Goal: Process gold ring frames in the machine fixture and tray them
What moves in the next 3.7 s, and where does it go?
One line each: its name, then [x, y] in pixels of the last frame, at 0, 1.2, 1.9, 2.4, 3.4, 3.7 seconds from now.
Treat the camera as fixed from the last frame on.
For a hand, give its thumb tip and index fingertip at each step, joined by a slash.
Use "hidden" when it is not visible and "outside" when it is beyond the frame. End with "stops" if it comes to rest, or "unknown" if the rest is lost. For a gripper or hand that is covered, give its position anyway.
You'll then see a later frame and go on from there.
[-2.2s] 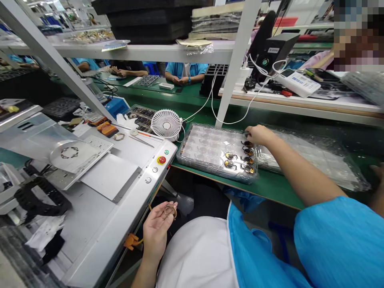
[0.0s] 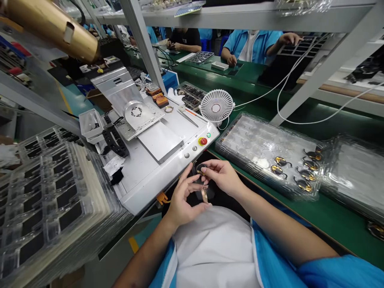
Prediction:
gold ring frame: [204, 194] [196, 186] [196, 187] [196, 188] [183, 181] [186, 180]
round black display with flex cable: [201, 169] [197, 186] [196, 187] [196, 188] [183, 181] [186, 180]
left hand: [211, 208]/[201, 177] [197, 197]/[189, 179] [198, 197]/[188, 179] [199, 196]/[190, 180] [190, 188]/[175, 170] [192, 188]/[179, 171]
right hand: [198, 168]/[196, 168] [195, 190]/[203, 181] [193, 190]/[202, 180] [192, 186]/[201, 187] [178, 177]/[190, 177] [184, 180]/[192, 181]

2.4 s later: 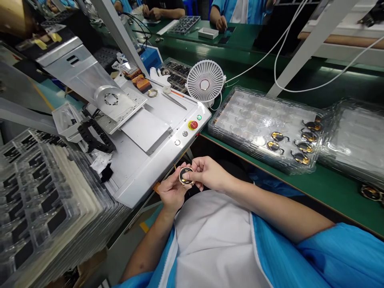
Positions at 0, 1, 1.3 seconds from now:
gold ring frame: [187, 176] [172, 170] [176, 170]
round black display with flex cable: [187, 176] [172, 170] [176, 170]
left hand: [191, 184]/[179, 169] [181, 177]/[163, 161] [184, 177]/[167, 161]
right hand: [178, 177]/[193, 175] [165, 168]/[180, 166] [173, 170]/[183, 169]

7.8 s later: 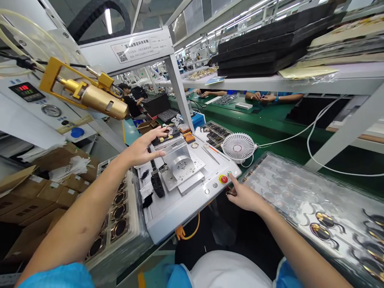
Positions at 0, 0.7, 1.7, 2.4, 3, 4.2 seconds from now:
gold ring frame: [227, 190] [227, 212] [234, 221] [242, 238] [208, 225] [226, 234]
round black display with flex cable: [325, 219] [325, 219] [327, 216] [251, 215] [210, 201] [228, 205]
left hand: [166, 155]/[167, 135] [222, 220]/[222, 204] [239, 231]/[233, 214] [244, 255]/[245, 214] [207, 232]/[210, 205] [232, 248]/[228, 212]
right hand: [228, 194]/[229, 174] [229, 220]/[227, 191] [328, 221]/[328, 217] [248, 215]/[242, 207] [210, 183]/[214, 185] [224, 210]/[225, 207]

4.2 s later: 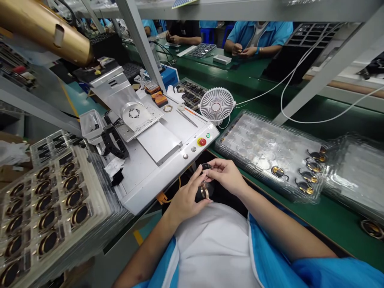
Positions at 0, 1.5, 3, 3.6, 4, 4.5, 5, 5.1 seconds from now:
gold ring frame: [204, 192] [199, 186] [181, 179] [186, 181] hidden hidden hidden hidden
round black display with flex cable: [206, 167] [203, 185] [179, 181] [184, 184] hidden hidden hidden hidden
left hand: [209, 201]/[206, 174] [203, 197]/[193, 177] [189, 186]/[170, 167] [195, 189]/[178, 172] [122, 195]/[114, 181] [44, 177]/[49, 176] [23, 176]/[39, 174] [29, 181]/[44, 179]
right hand: [202, 173]/[203, 169] [197, 187]/[205, 180] [178, 169]/[190, 169] [185, 180]/[191, 178] unknown

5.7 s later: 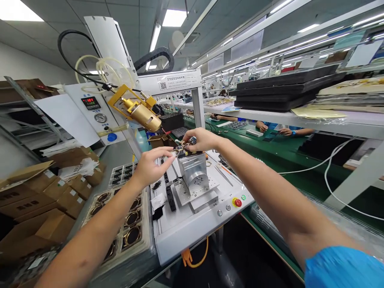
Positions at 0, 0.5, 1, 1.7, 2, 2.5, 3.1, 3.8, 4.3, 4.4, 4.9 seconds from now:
gold ring frame: [188, 144] [237, 171] [240, 200] [243, 244] [244, 246] [245, 256] [230, 249] [221, 248] [241, 257] [241, 258] [235, 246]
gold ring frame: [177, 151] [191, 149] [196, 144] [196, 144] hidden hidden hidden hidden hidden hidden hidden
round black display with flex cable: [360, 286] [360, 286] [360, 286] [360, 286] [354, 276] [253, 234] [236, 229] [212, 213] [238, 225] [239, 225] [244, 231]
left hand: [174, 157]/[174, 160] [195, 157]/[193, 150] [192, 217]/[199, 196] [244, 249]/[239, 232] [246, 252]/[239, 236] [239, 260]/[246, 235] [226, 257]/[232, 231] [228, 262]/[213, 219] [248, 284]/[237, 236] [248, 284]/[239, 240] [237, 263]/[232, 232]
right hand: [189, 147]/[184, 142] [236, 178]/[234, 167] [244, 220]/[243, 197] [278, 251]/[276, 236] [356, 281]/[362, 279] [256, 245]/[253, 244] [239, 233]/[237, 236] [221, 208]/[223, 208] [237, 222]/[233, 225] [238, 225]/[235, 227] [239, 231]/[242, 237]

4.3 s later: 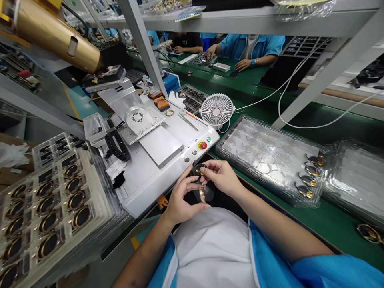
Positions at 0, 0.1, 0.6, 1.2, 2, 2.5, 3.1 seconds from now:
gold ring frame: [202, 194] [203, 195] [197, 188] [194, 188] [194, 186] [190, 185] [177, 181]
round black display with flex cable: [199, 170] [200, 169] [205, 174] [197, 186] [199, 184] [193, 184] [176, 182]
left hand: [209, 208]/[199, 178] [209, 208]/[201, 181] [200, 199]/[194, 178] [198, 199]/[188, 179] [198, 196]/[186, 178] [193, 191]/[183, 179] [185, 187]/[168, 169]
right hand: [198, 168]/[196, 170] [198, 170]/[198, 171] [199, 176]/[204, 177] [194, 189]/[201, 181] [188, 188]/[198, 179] [182, 186]/[195, 185] [177, 144]/[186, 149]

